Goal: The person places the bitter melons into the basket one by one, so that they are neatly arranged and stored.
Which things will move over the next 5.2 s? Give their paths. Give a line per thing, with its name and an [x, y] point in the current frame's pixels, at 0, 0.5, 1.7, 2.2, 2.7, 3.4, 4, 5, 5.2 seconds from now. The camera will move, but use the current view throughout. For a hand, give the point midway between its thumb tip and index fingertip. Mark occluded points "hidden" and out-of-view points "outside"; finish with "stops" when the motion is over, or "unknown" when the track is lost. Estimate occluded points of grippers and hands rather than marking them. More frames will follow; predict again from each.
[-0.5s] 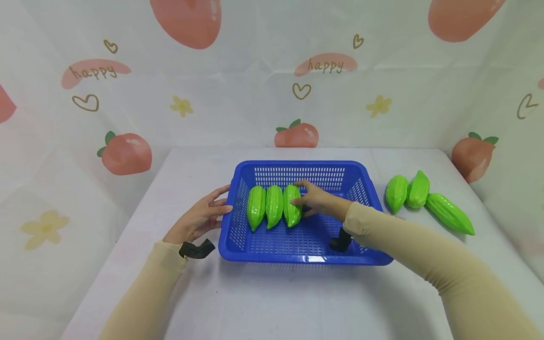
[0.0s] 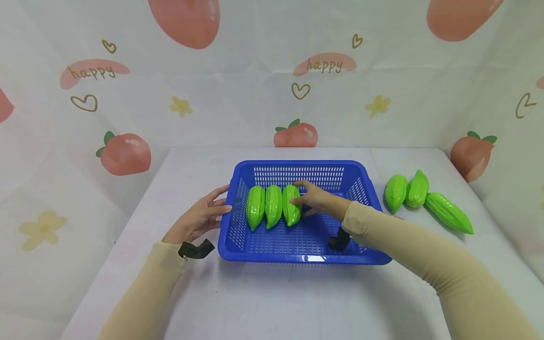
right hand: [291, 193] [290, 193] [291, 192] [298, 190] [316, 168] [410, 124] [495, 143] [462, 196] [458, 199]

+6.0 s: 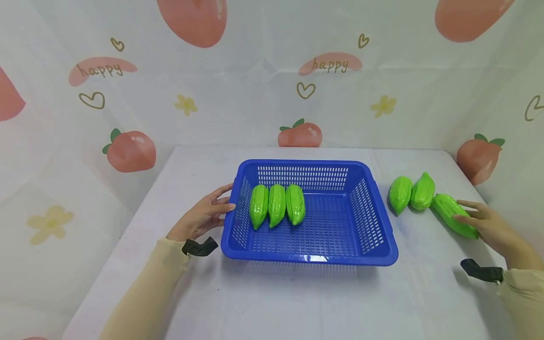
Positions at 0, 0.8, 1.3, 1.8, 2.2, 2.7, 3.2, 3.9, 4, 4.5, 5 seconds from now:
green bitter melon: hidden [458, 197] [438, 181] [404, 172] [381, 170] [357, 158] [331, 173] [321, 197] [320, 200] [316, 203] [315, 203]

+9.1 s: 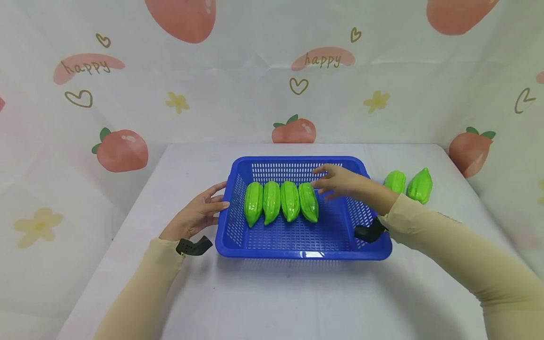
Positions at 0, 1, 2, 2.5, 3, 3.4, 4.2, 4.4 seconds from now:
right hand: [311, 179] [367, 143] [437, 155] unknown

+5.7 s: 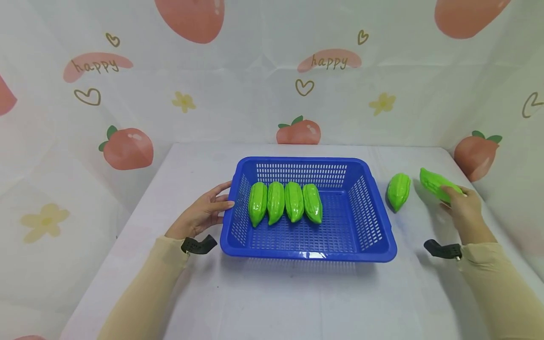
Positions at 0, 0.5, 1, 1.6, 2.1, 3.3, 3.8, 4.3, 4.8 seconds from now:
green bitter melon: [441, 186] [444, 171] [419, 163] [383, 153] [357, 169] [336, 193] [332, 201] stops
right hand: [443, 183] [450, 167] unknown

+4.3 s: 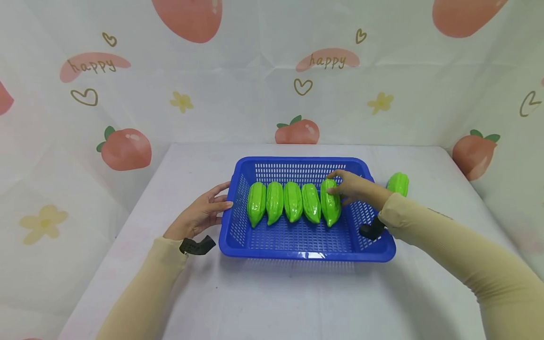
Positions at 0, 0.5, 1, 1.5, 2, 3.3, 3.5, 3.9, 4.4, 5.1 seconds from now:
right hand: [326, 186] [325, 186] [325, 188] [325, 188] [325, 188] [343, 159] [359, 144] [398, 129] [421, 140] [416, 165]

